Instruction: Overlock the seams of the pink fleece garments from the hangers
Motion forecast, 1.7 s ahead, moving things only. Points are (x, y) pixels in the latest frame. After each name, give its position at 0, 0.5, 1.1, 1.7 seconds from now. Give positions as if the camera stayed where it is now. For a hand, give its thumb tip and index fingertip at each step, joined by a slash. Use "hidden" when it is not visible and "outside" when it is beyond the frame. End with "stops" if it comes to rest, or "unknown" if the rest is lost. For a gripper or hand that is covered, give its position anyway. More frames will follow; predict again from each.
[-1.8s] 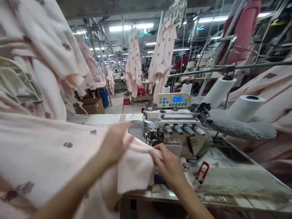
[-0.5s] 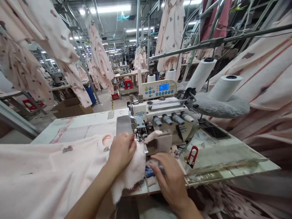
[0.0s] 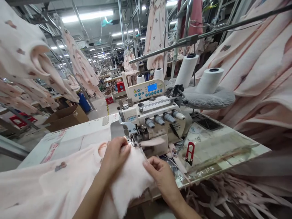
pink fleece garment: (68, 186) (64, 195) (46, 215) (42, 212)
left hand: (129, 144)/(126, 150) (139, 184)/(144, 173) (141, 193)/(147, 186) (125, 143)/(124, 142)
right hand: (142, 161)/(148, 170) (146, 183)/(146, 185) (150, 185)/(151, 193) (155, 176)/(147, 179)

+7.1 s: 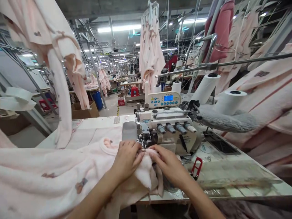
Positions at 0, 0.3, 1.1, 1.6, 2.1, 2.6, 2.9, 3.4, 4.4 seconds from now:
pink fleece garment: (68, 176) (81, 171) (87, 171) (85, 180) (88, 174) (91, 170) (90, 171) (88, 173) (47, 201)
left hand: (141, 152)/(141, 152) (139, 150)/(140, 153) (138, 148)/(141, 145) (143, 185)/(149, 185) (146, 183)/(152, 182) (138, 153)/(141, 148) (132, 141)/(131, 139) (131, 130)/(129, 130) (139, 199)/(138, 190)
right hand: (151, 153)/(149, 156) (152, 149)/(154, 155) (156, 166)/(153, 162) (148, 184)/(147, 192) (161, 185)/(152, 181) (161, 180)/(153, 179) (158, 171)/(153, 172) (153, 152)/(150, 153) (148, 165)/(143, 175)

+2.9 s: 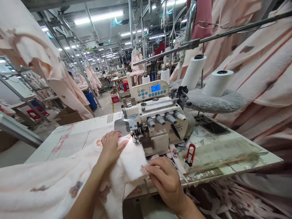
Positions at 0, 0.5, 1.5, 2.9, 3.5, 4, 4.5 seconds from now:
pink fleece garment: (68, 186) (66, 189) outside (51, 196) (48, 197) (25, 209) (31, 218)
black tweezers: hidden hidden hidden (190, 129) (146, 152) (161, 143) (163, 149)
left hand: (124, 138)/(122, 137) (122, 127)/(120, 128) (133, 199)/(133, 189) (104, 162)/(104, 157) (103, 162)/(103, 157) (102, 157)/(103, 150) (138, 135)/(138, 137)
right hand: (150, 167)/(145, 168) (144, 148)/(142, 148) (140, 162)/(137, 172) (173, 136)/(185, 137) (140, 146)/(137, 146) (147, 138)/(150, 139) (147, 149)/(151, 150)

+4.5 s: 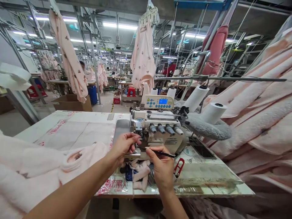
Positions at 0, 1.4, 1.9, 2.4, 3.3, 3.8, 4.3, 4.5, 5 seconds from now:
red thread snips: (179, 167) (179, 167) (179, 167) (179, 167) (187, 166) (150, 163) (145, 165) (145, 166) (144, 163)
white sewing thread: (142, 144) (138, 163) (140, 160) (137, 159) (133, 162) (136, 162) (137, 162) (137, 162) (135, 159)
left hand: (140, 135)/(139, 137) (138, 165)/(139, 169) (140, 163)/(141, 168) (138, 166)/(138, 169) (134, 166)/(130, 163) (139, 171)/(138, 167) (140, 172)/(142, 163) (139, 172)/(141, 162) (135, 169)/(140, 163)
right hand: (147, 149)/(149, 151) (182, 131)/(188, 139) (182, 128)/(185, 136) unknown

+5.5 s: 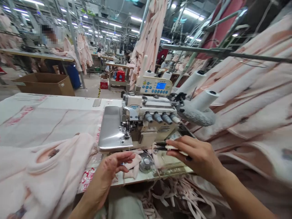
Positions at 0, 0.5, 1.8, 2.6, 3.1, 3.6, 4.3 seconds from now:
red thread snips: (165, 147) (175, 160) stops
black tweezers: hidden hidden (151, 149) (156, 149) (145, 148) (151, 148) (137, 151)
white sewing thread: hidden hidden (126, 139) (127, 136) (122, 133) stops
left hand: (117, 155)/(129, 154) (118, 139)/(129, 144) (124, 123)/(127, 143) (124, 127)/(125, 134) (124, 132)/(120, 141) (119, 127)/(117, 134) (120, 130)/(117, 137)
right hand: (170, 152)/(168, 146) (181, 149)/(176, 136) (138, 146)/(145, 146) (141, 142)/(146, 144) (133, 141)/(138, 143) (139, 138)/(143, 141) (131, 141)/(129, 141)

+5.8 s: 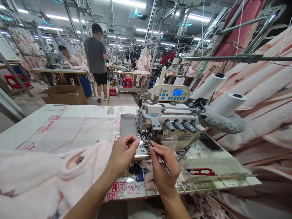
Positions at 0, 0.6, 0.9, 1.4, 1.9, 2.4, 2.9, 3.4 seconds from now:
black tweezers: (160, 158) (162, 159) (166, 153) (147, 144) (142, 141) (150, 146) (173, 150) (170, 150)
white sewing thread: (144, 141) (144, 142) (140, 142) (136, 142) (135, 141) (137, 140) (142, 135) (143, 138)
left hand: (141, 139)/(138, 147) (140, 139)/(138, 148) (134, 145)/(136, 148) (132, 154)/(136, 150) (132, 152)/(136, 150) (131, 151)/(134, 145) (136, 136)/(139, 138) (138, 137)/(140, 141)
right hand: (153, 150)/(152, 151) (152, 151)/(153, 150) (154, 145)/(154, 145) (144, 140)/(141, 140) (140, 135)/(137, 138) (144, 140)/(141, 142) (162, 141)/(165, 144) (159, 140)/(160, 143)

